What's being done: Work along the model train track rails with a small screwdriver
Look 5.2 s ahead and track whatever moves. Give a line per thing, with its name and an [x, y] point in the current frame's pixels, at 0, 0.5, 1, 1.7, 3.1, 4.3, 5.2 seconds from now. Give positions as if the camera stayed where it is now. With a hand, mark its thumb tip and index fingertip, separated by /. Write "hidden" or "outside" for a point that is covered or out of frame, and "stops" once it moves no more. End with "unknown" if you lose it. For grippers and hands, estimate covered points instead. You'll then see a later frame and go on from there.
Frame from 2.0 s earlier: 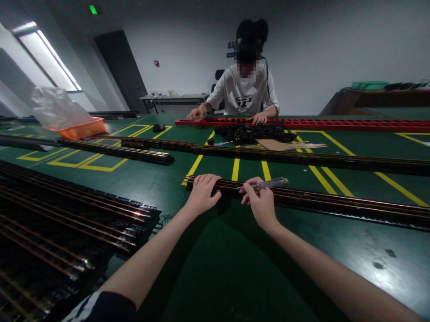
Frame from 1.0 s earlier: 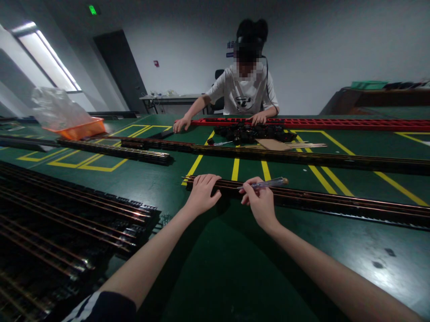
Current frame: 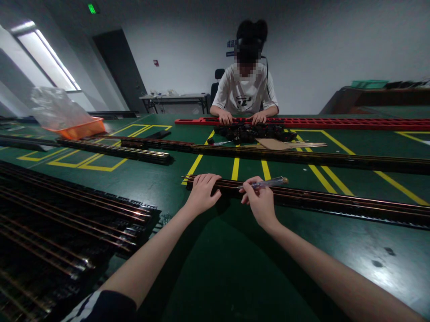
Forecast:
long black model train track with copper rails: [311, 200] [311, 200] [311, 201] [313, 200] [304, 196] [300, 196] [298, 195]
left hand: [218, 189]/[221, 180] [221, 190]/[222, 178] [222, 190]/[222, 179] [220, 189]/[222, 179] [207, 183]/[219, 175] [216, 187]/[221, 177] [216, 187]/[220, 177]

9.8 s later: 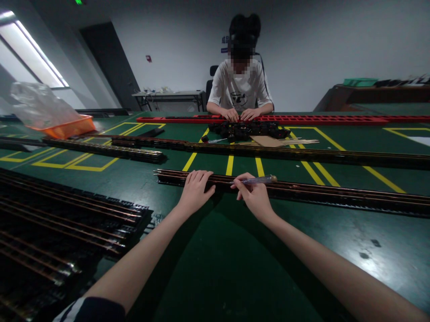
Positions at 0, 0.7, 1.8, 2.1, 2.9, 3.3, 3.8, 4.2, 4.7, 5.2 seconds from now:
long black model train track with copper rails: [285, 191] [285, 191] [285, 191] [285, 191] [282, 191] [280, 191] [278, 191] stops
left hand: [212, 185]/[213, 174] [212, 185]/[212, 175] [213, 185]/[213, 175] [213, 185]/[213, 175] [209, 184]/[212, 174] [206, 183]/[212, 174] [205, 184]/[213, 174] stops

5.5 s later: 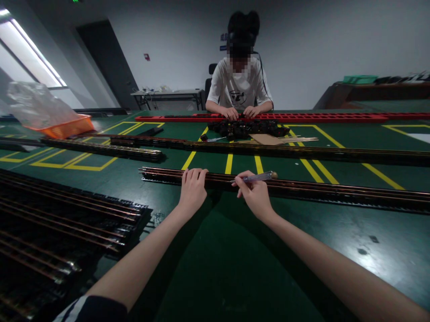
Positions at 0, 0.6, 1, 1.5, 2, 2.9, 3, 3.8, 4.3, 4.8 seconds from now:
left hand: [199, 182]/[208, 172] [196, 183]/[206, 172] [196, 184]/[205, 171] [204, 182]/[208, 172] [208, 183]/[208, 172] [207, 181]/[207, 173] [207, 181]/[207, 173] [207, 180]/[208, 173] [207, 181]/[210, 172] [203, 181]/[213, 172]

